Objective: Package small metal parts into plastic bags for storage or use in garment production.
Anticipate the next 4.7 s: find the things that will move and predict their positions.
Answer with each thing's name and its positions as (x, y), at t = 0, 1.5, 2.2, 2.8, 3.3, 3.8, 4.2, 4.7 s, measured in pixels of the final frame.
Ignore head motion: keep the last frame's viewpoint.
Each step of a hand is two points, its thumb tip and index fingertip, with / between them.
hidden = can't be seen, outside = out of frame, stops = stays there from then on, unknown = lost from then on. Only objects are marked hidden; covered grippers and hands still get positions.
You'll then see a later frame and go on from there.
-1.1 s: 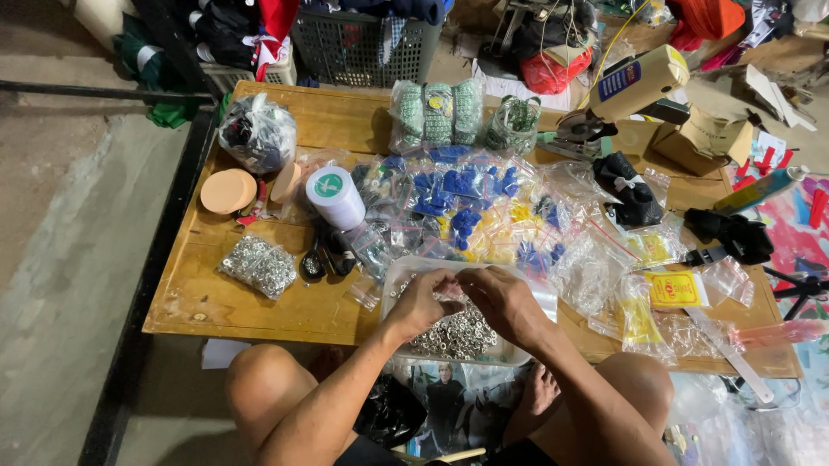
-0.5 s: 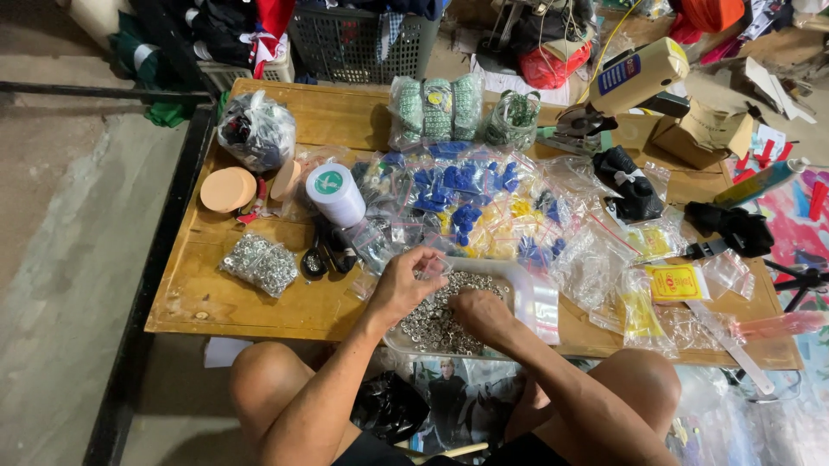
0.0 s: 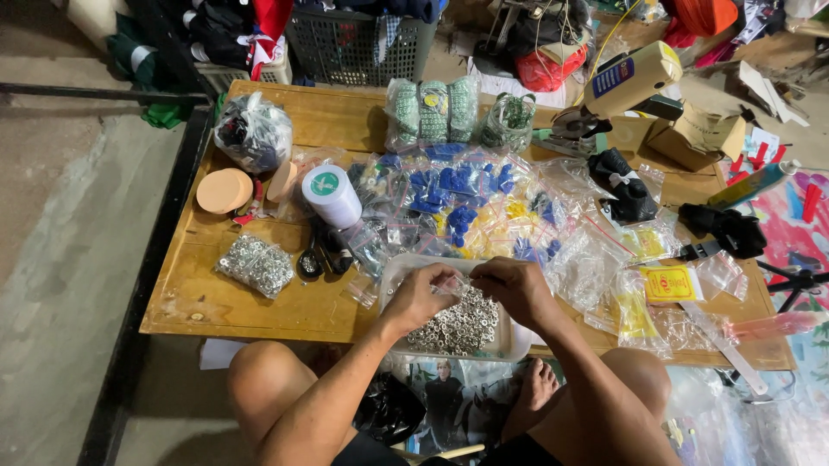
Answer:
small clear zip bag for metal eyelets: (453, 283) (449, 286) (409, 257) (450, 285) (452, 291) (448, 284) stops
left hand: (459, 303)/(459, 279) (462, 306)/(464, 282) (425, 265)/(424, 252) (462, 299)/(463, 282) (469, 303)/(468, 290) (467, 305)/(462, 279) (457, 287)/(456, 283) (465, 294)/(458, 289)
right hand: (474, 283)/(468, 277) (461, 290)/(453, 283) (456, 328)/(458, 311) (467, 280)/(464, 274) (460, 285)/(452, 280) (451, 294)/(460, 299) (462, 292)/(461, 276) (465, 282)/(459, 264)

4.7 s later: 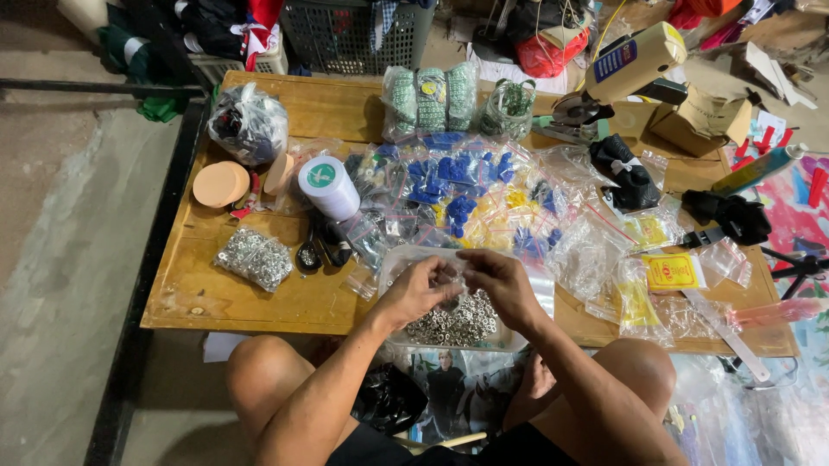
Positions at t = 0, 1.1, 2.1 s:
small clear zip bag for metal eyelets: (448, 277) (452, 298) (432, 224)
left hand: (464, 288)/(457, 283) (457, 285)/(448, 290) (421, 233)/(423, 236)
right hand: (464, 275)/(458, 257) (462, 279)/(461, 254) (497, 269)/(493, 263)

